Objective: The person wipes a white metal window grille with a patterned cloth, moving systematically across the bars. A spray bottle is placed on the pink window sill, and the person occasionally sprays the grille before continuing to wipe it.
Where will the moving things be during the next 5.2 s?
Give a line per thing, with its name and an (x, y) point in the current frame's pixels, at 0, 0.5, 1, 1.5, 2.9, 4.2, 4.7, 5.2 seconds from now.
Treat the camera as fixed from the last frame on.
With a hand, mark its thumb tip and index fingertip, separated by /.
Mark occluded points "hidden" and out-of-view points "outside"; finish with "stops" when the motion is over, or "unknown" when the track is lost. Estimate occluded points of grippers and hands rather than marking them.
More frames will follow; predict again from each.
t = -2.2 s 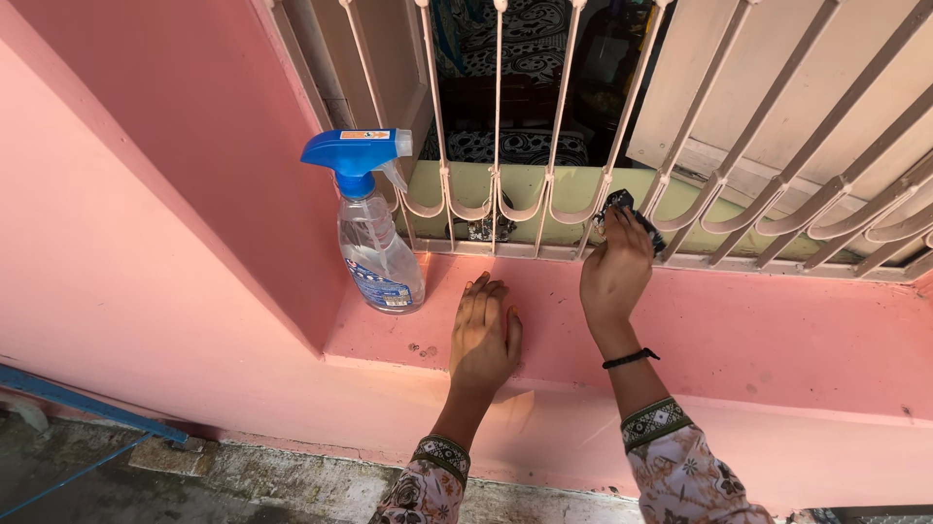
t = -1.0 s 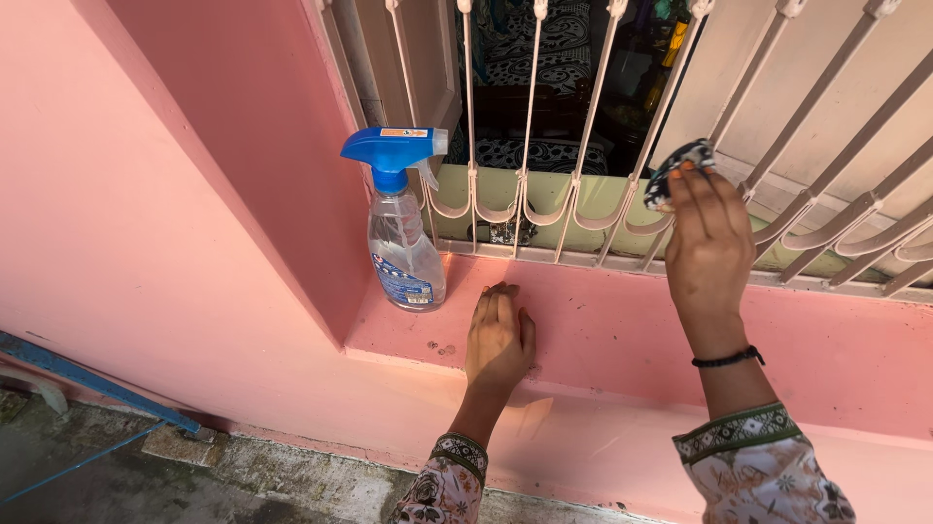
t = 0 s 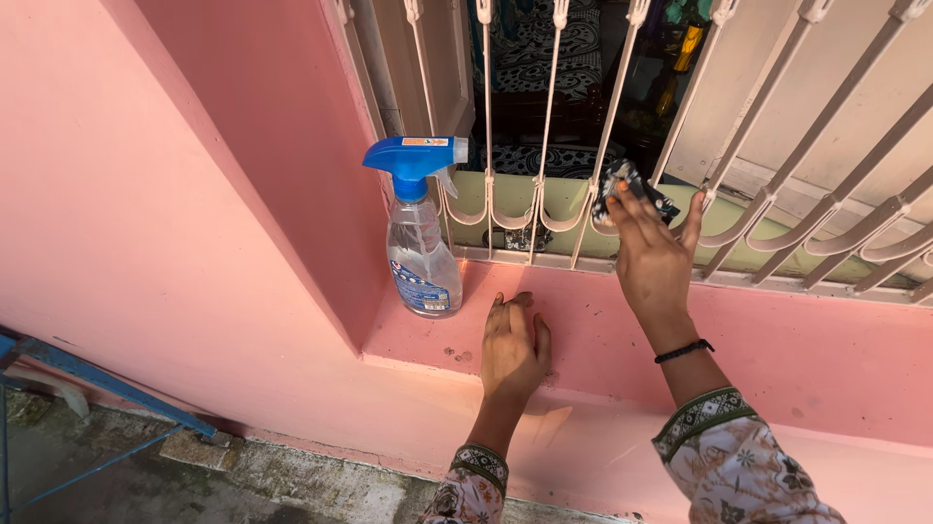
black-and-white patterned cloth: (627, 192) (598, 218) (581, 207) (553, 217) (689, 227) (749, 204) (686, 224) (683, 228)
right hand: (630, 222)/(614, 203) (599, 219)/(605, 201) (578, 235)/(565, 203) (550, 225)/(548, 208) (694, 238)/(692, 220) (744, 227)/(744, 193) (693, 224)/(683, 215) (674, 250)/(668, 230)

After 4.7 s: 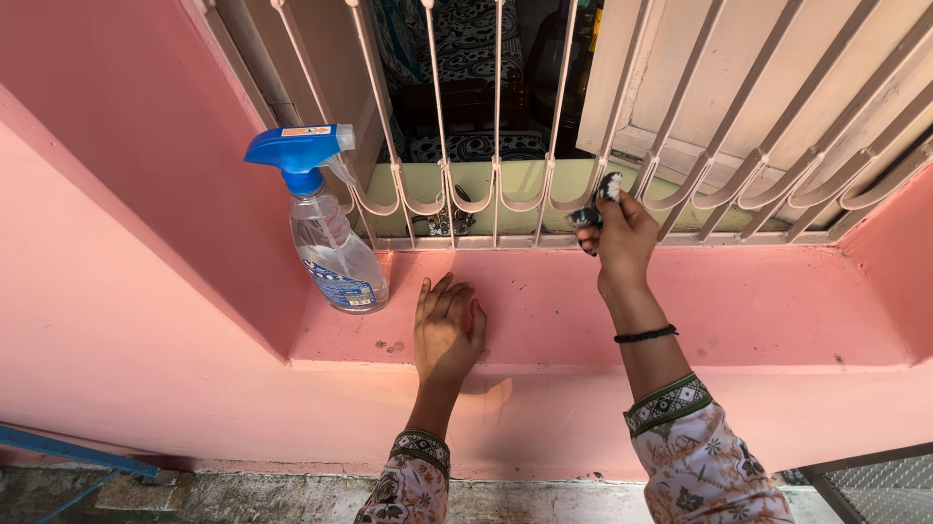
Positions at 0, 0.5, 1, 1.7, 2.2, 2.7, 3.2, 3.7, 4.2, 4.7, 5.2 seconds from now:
black-and-white patterned cloth: (599, 199) (596, 203) (630, 207) (631, 208) (606, 161) (595, 206) (592, 167) (591, 178) (591, 190) (595, 203) (673, 168)
right hand: (604, 199)/(596, 191) (591, 225)/(584, 207) (632, 225)/(627, 219) (611, 224)/(611, 199) (615, 155)/(614, 141) (606, 198)/(613, 187) (594, 164)/(598, 148) (595, 177)/(600, 159) (595, 193)/(596, 177) (597, 207)/(598, 197) (681, 179)/(690, 155)

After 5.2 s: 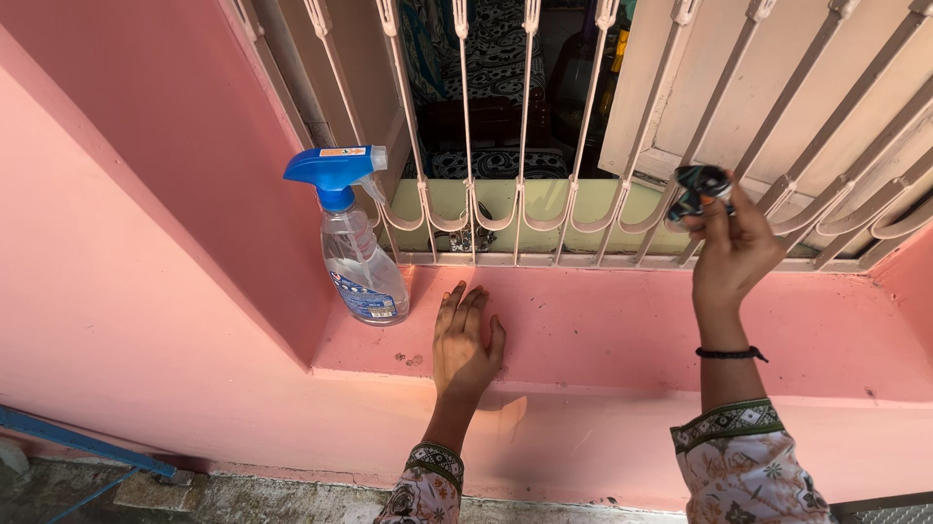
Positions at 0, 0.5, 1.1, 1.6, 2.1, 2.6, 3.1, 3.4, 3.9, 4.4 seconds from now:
black-and-white patterned cloth: (698, 189) (705, 204) (667, 186) (663, 209) (666, 207) (672, 198) (668, 203) (671, 207) (668, 217) (664, 228)
right hand: (706, 201)/(717, 177) (711, 206)/(717, 190) (673, 192)/(689, 169) (660, 212)/(664, 206) (672, 206)/(667, 201) (674, 201)/(672, 202) (668, 205)/(667, 202) (674, 210)/(671, 210) (670, 232)/(669, 215) (674, 241)/(673, 216)

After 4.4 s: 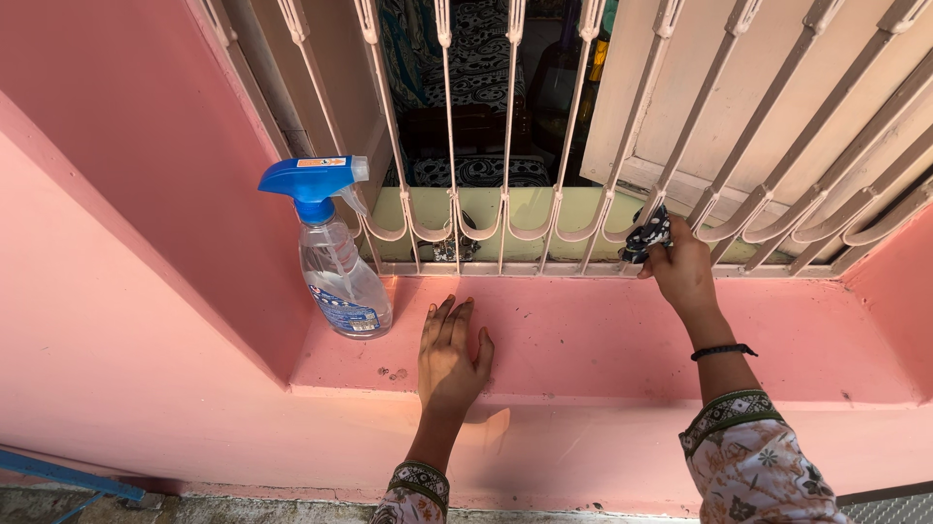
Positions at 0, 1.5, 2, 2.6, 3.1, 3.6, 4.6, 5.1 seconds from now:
black-and-white patterned cloth: (646, 233) (658, 178) (652, 183) (652, 200) (640, 228) (635, 221) (647, 226) (648, 211)
left hand: (480, 329)/(468, 303) (478, 328)/(465, 301) (477, 329)/(465, 303) (477, 331)/(466, 305) (477, 332)/(467, 308) (478, 332)/(470, 314) (471, 327)/(462, 307) (484, 324)/(452, 278)
right hand: (656, 246)/(654, 221) (666, 194)/(686, 162) (638, 205)/(658, 203) (653, 217)/(679, 196) (628, 245)/(637, 236) (623, 227)/(640, 230) (656, 232)/(667, 212) (643, 231)/(654, 227)

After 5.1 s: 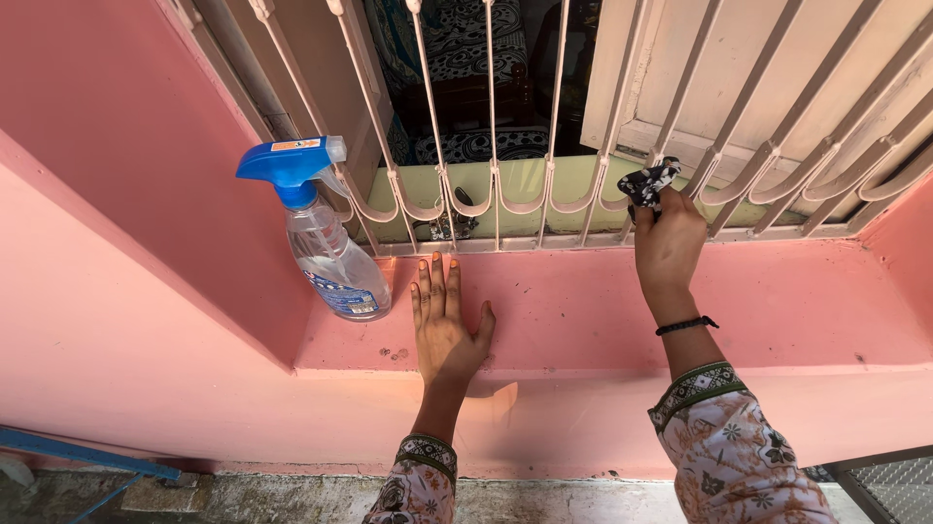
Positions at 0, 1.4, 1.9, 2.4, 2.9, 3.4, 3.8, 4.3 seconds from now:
black-and-white patterned cloth: (647, 183) (649, 169) (641, 209) (611, 195) (623, 152) (623, 174) (610, 175) (620, 185)
left hand: (484, 303)/(450, 259) (481, 304)/(449, 267) (479, 305)/(451, 271) (479, 302)/(453, 271) (479, 303)/(456, 273) stops
right hand: (642, 204)/(654, 199) (635, 173)/(662, 189) (643, 218)/(656, 215) (616, 213)/(613, 201) (629, 186)/(632, 156) (616, 186)/(615, 186) (621, 194)/(622, 173) (620, 195)/(621, 198)

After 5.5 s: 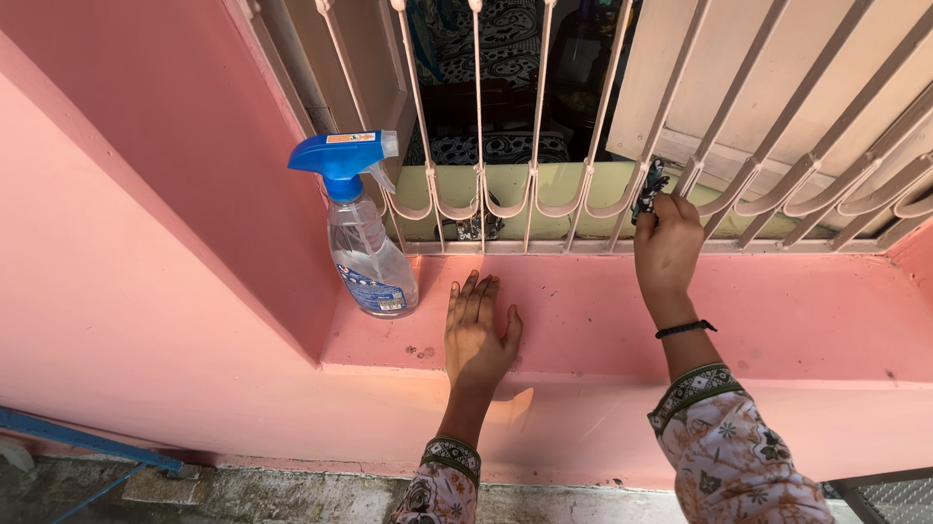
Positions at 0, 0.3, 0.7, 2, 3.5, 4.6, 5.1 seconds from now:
black-and-white patterned cloth: (650, 188) (665, 175) (643, 192) (636, 189) (602, 199) (561, 204) (528, 184)
right hand: (650, 212)/(652, 207) (680, 206)/(676, 184) (651, 218)/(646, 203) (636, 212)/(643, 201) (614, 223)/(611, 204) (556, 230)/(568, 206) (534, 195)/(526, 197)

